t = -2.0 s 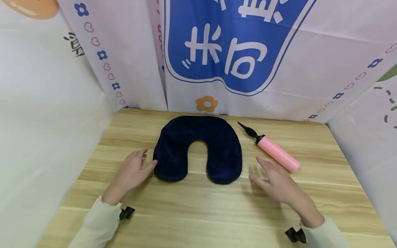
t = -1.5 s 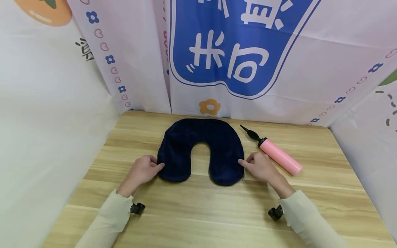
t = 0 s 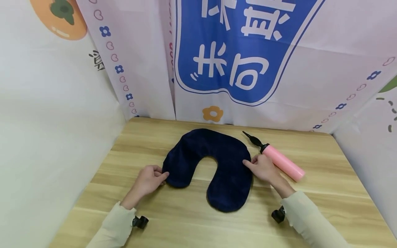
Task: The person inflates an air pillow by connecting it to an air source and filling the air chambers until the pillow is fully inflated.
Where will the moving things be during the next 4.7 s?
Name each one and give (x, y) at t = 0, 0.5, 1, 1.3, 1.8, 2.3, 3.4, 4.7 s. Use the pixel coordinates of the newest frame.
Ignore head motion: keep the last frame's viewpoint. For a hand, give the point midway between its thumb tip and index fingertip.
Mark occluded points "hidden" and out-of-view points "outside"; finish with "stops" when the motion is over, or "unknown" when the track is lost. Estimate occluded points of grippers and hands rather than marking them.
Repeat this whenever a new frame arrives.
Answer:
navy U-shaped inflatable neck pillow: (212, 145) (218, 147) (223, 150) (224, 152) (229, 160) (226, 173) (221, 169) (220, 168)
left hand: (161, 173) (164, 160) (168, 164) (182, 195) (175, 178) (161, 183) (162, 149) (208, 197)
right hand: (242, 165) (243, 177) (245, 170) (240, 157) (244, 174) (239, 179) (241, 157) (217, 204)

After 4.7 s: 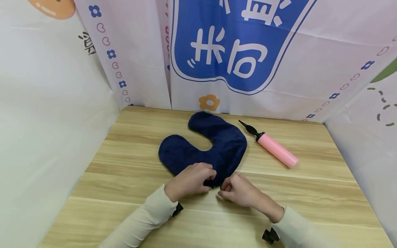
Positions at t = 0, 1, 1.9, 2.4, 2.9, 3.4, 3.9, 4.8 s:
navy U-shaped inflatable neck pillow: (217, 157) (217, 148) (219, 148) (219, 149) (214, 153) (216, 151) (210, 155) (204, 155)
left hand: (206, 186) (203, 162) (208, 161) (207, 164) (200, 168) (211, 169) (201, 171) (202, 169)
right hand: (215, 192) (204, 170) (210, 167) (212, 173) (220, 172) (219, 172) (223, 169) (226, 167)

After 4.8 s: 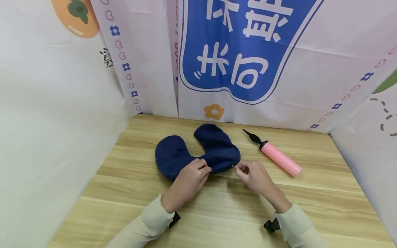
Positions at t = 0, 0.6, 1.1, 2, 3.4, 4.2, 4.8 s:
navy U-shaped inflatable neck pillow: (208, 159) (200, 169) (199, 170) (200, 177) (198, 172) stops
left hand: (206, 173) (217, 172) (217, 179) (189, 197) (179, 170) (195, 175) (199, 175)
right hand: (228, 171) (224, 176) (234, 172) (221, 180) (215, 163) (200, 176) (200, 175)

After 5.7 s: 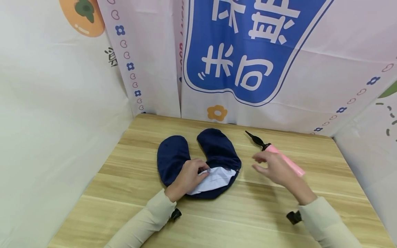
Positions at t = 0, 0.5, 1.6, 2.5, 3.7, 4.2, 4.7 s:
navy U-shaped inflatable neck pillow: (203, 171) (204, 169) (206, 162) stops
pink hand pump with black nozzle: (278, 156) (278, 156) (274, 155) (266, 158) (248, 174) (251, 174) (252, 176)
left hand: (205, 172) (205, 169) (205, 156) stops
right hand: (247, 162) (283, 158) (277, 162) (268, 166) (256, 184) stops

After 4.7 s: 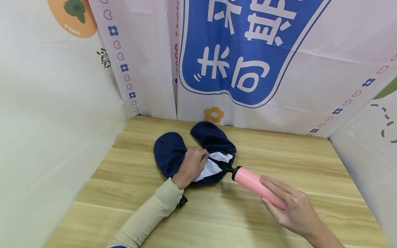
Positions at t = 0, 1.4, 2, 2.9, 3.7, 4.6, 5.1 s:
navy U-shaped inflatable neck pillow: (203, 163) (204, 164) (204, 163) (200, 162) (198, 155) (196, 170) (196, 170)
pink hand pump with black nozzle: (249, 180) (249, 183) (250, 182) (246, 184) (235, 183) (245, 185) (241, 184)
left hand: (203, 157) (204, 160) (203, 158) (197, 160) (195, 151) (194, 170) (195, 169)
right hand: (255, 189) (255, 193) (256, 189) (252, 190) (240, 193) (248, 188) (243, 189)

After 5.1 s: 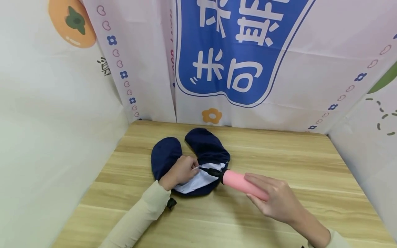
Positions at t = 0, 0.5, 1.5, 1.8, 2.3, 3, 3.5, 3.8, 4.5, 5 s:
navy U-shaped inflatable neck pillow: (195, 169) (198, 154) (185, 155) (183, 152) (181, 150) (179, 148) (181, 154) (179, 152) (181, 154) (177, 153)
pink hand pump with black nozzle: (236, 181) (238, 173) (222, 177) (226, 182) (236, 190) (222, 180) (231, 188) (213, 180) (228, 188) (222, 185)
left hand: (194, 169) (205, 168) (198, 154) (195, 154) (198, 155) (198, 154) (201, 160) (198, 160) (200, 159) (195, 157)
right hand: (239, 186) (241, 179) (224, 186) (228, 191) (242, 201) (225, 193) (235, 198) (215, 190) (234, 200) (224, 196)

